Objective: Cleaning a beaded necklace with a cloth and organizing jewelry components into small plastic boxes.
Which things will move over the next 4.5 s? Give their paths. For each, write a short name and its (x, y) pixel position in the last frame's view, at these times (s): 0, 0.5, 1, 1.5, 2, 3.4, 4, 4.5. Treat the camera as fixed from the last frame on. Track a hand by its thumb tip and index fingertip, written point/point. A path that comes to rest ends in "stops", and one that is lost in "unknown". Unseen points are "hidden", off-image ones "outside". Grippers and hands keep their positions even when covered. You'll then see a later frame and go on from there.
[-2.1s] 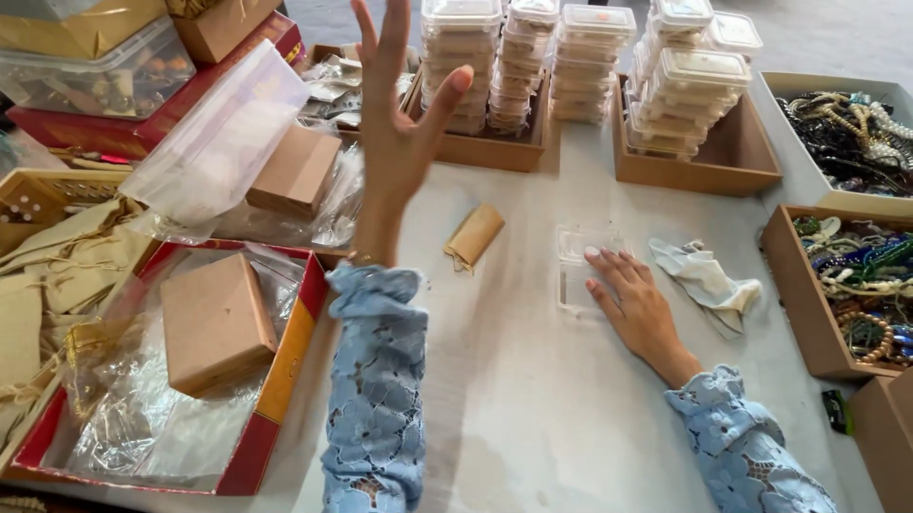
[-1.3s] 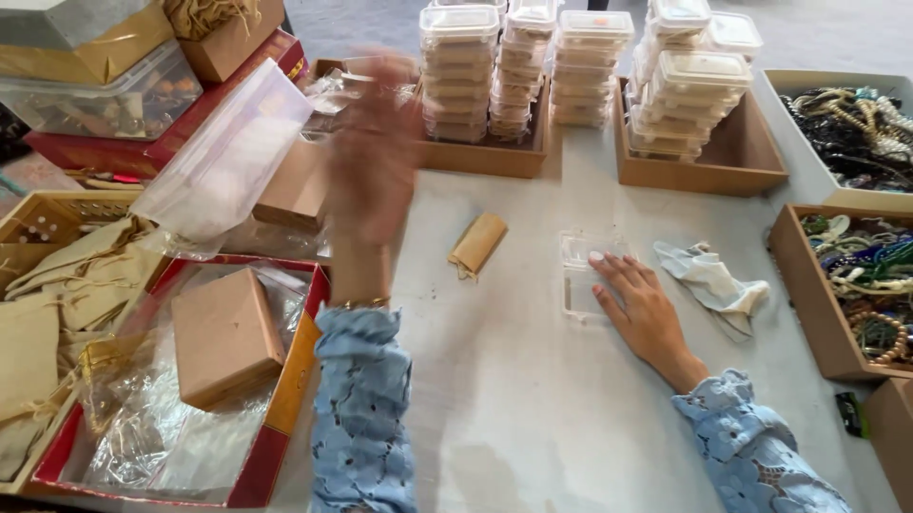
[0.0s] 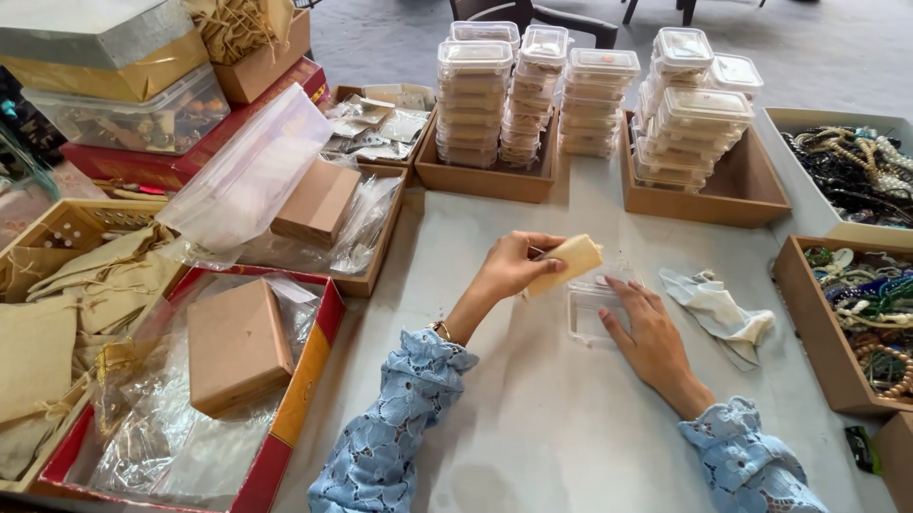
tan fabric pouch: (564, 265) (602, 284) (619, 311) (611, 319) (597, 310) stops
clear plastic box with red sticker: (593, 312) (593, 312) (613, 325) (610, 309) (614, 307) (600, 272) (600, 304) (605, 298)
left hand: (563, 267)/(564, 238) (598, 282)/(605, 257) (611, 305)/(623, 288) (607, 310)/(621, 299) (622, 243)/(609, 189) (671, 349)/(717, 328) (575, 275)/(547, 233) (580, 267)/(566, 241)
right hand: (604, 314)/(609, 279) (620, 315)/(645, 267) (661, 290)/(649, 273) (638, 305)/(636, 279) (638, 306)/(635, 281) (633, 313)/(622, 296) (619, 307)/(621, 295) (610, 314)/(613, 314)

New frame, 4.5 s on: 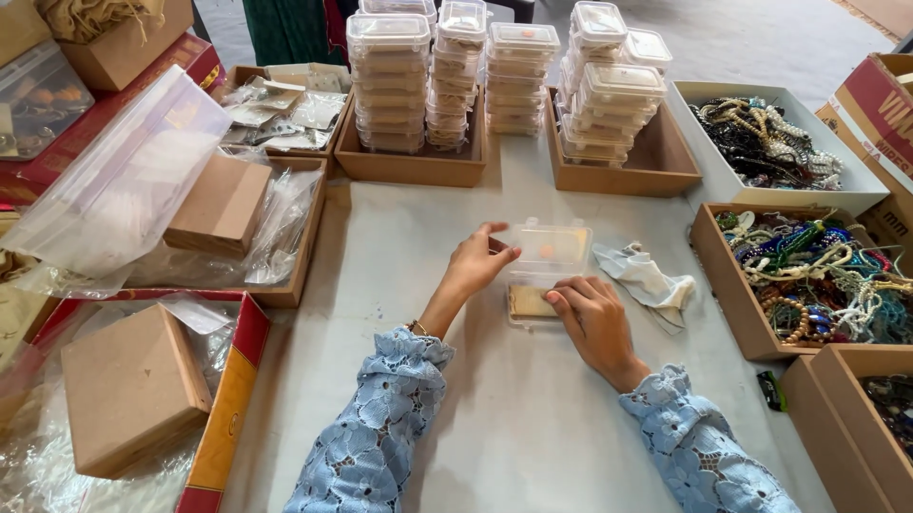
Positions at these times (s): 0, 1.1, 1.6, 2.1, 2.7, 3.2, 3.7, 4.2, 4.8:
clear plastic box with red sticker: (545, 279) (539, 287) (537, 289) (537, 290) (530, 290) (532, 292) (533, 289) (530, 288) (538, 286)
left hand: (518, 251)/(502, 226) (494, 276)/(510, 262) (509, 279)/(513, 260) (513, 287)/(517, 264) outside/(670, 508) unknown
right hand: (551, 296)/(553, 295) (593, 279)/(583, 263) (576, 283)/(576, 274) (573, 287)/(561, 265) (569, 294)/(552, 275) (572, 297)/(553, 277) (572, 296)/(554, 274) (570, 284)/(563, 267) (563, 301)/(561, 262)

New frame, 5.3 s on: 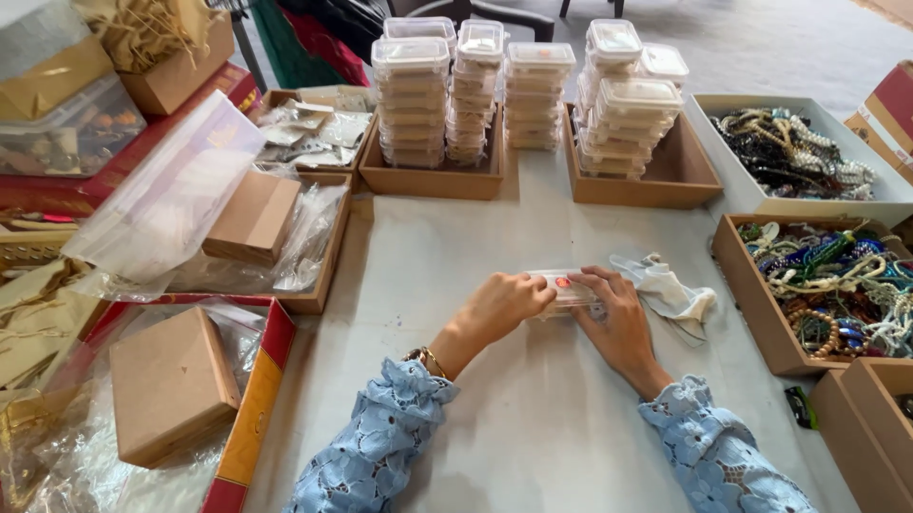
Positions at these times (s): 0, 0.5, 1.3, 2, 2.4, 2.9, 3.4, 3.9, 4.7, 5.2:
white cleaning cloth: (669, 291) (669, 291) (669, 291) (669, 291) (669, 291) (669, 291) (669, 291) (669, 291) (535, 296) (538, 296)
left hand: (529, 299)/(541, 294) (536, 307)/(537, 297) (552, 295)/(559, 255) (552, 287)/(564, 266) (549, 283)/(564, 265) (540, 286)/(567, 269) (550, 296)/(565, 256) (556, 328)/(555, 293) (545, 332)/(531, 259) (550, 330)/(533, 262)
right hand: (575, 309)/(574, 273) (578, 321)/(570, 277) (573, 298)/(595, 260) (574, 298)/(592, 262) (575, 297)/(590, 262) (575, 300)/(591, 265) (576, 302)/(595, 263) (592, 289)/(591, 277) (547, 329)/(549, 313) (550, 320)/(555, 305)

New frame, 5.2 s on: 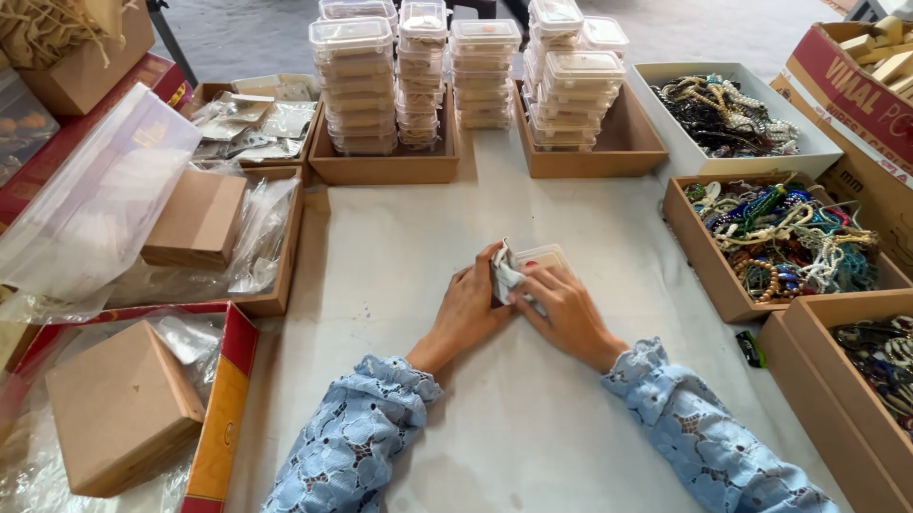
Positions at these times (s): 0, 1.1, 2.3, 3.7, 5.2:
tan fabric pouch: (542, 262) (521, 275) hidden (519, 275) (517, 277)
white cleaning cloth: (505, 274) (542, 247) (512, 270) (546, 251) (537, 255)
right hand: (519, 296)/(522, 280) (539, 280)/(536, 254) (511, 322)/(512, 262) (526, 299)/(533, 247) (526, 312)/(528, 253)

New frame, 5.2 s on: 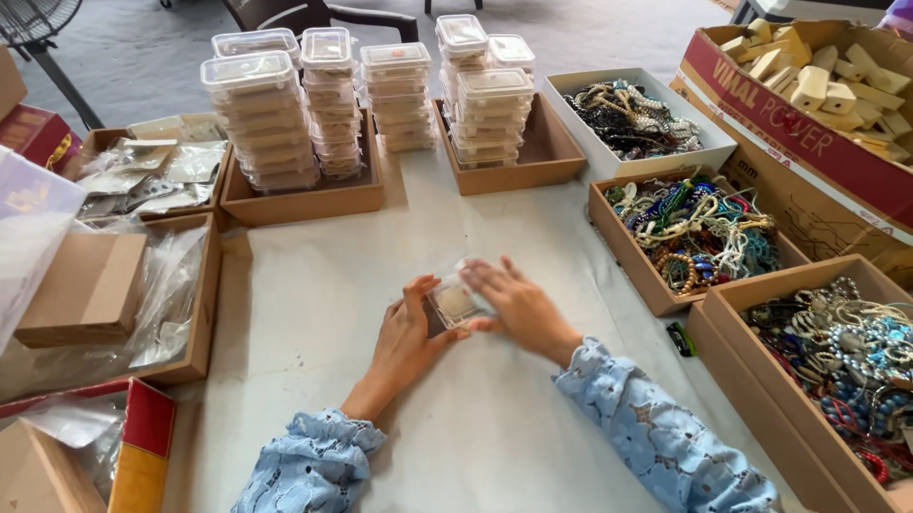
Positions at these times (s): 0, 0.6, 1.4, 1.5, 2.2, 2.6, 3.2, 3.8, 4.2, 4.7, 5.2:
tan fabric pouch: (454, 301) (455, 303) (472, 296) (471, 301) (452, 296) (534, 132) hidden hidden hidden hidden hidden
clear plastic box with red sticker: (461, 296) (461, 300) (473, 295) (472, 299) (452, 293) (532, 124) (540, 47) (508, 34) (517, 47) (509, 56) (509, 38)
white cleaning cloth: (471, 276) (478, 284) (509, 281) stops
left hand: (466, 332)/(428, 278) (462, 333)/(429, 278) (469, 335)/(429, 278) (468, 338)/(428, 279) (404, 288)/(418, 269) (475, 303)/(467, 279) (490, 316)/(486, 290) stops
right hand: (466, 336)/(462, 275) (467, 335)/(468, 276) (504, 279)/(503, 257) (514, 274)/(512, 254) (489, 306)/(486, 267) (544, 160)/(567, 130) (550, 66)/(565, 36) (520, 60)/(526, 36) (544, 50)/(548, 43) (538, 54)/(544, 53) (549, 45)/(562, 30)

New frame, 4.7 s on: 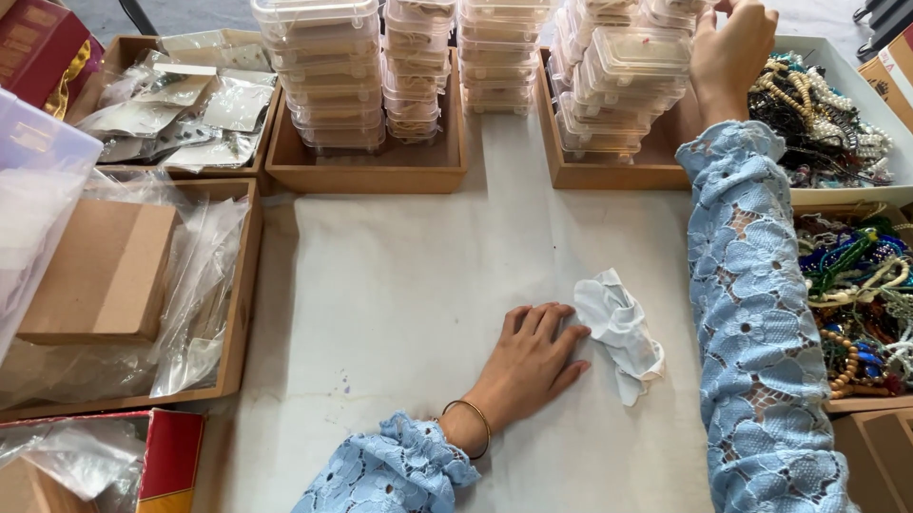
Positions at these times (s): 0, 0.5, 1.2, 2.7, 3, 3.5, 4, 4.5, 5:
clear plastic box with red sticker: (675, 10) outside stops
white cleaning cloth: (621, 331) (621, 331) (619, 337) (689, 352) stops
dark purple beaded necklace: hidden hidden hidden hidden hidden (845, 309) outside outside outside
right hand: (707, 9)/(718, 8) outside (614, 353)/(594, 294) outside (900, 325)/(883, 318) (848, 339)/(837, 322) outside outside outside

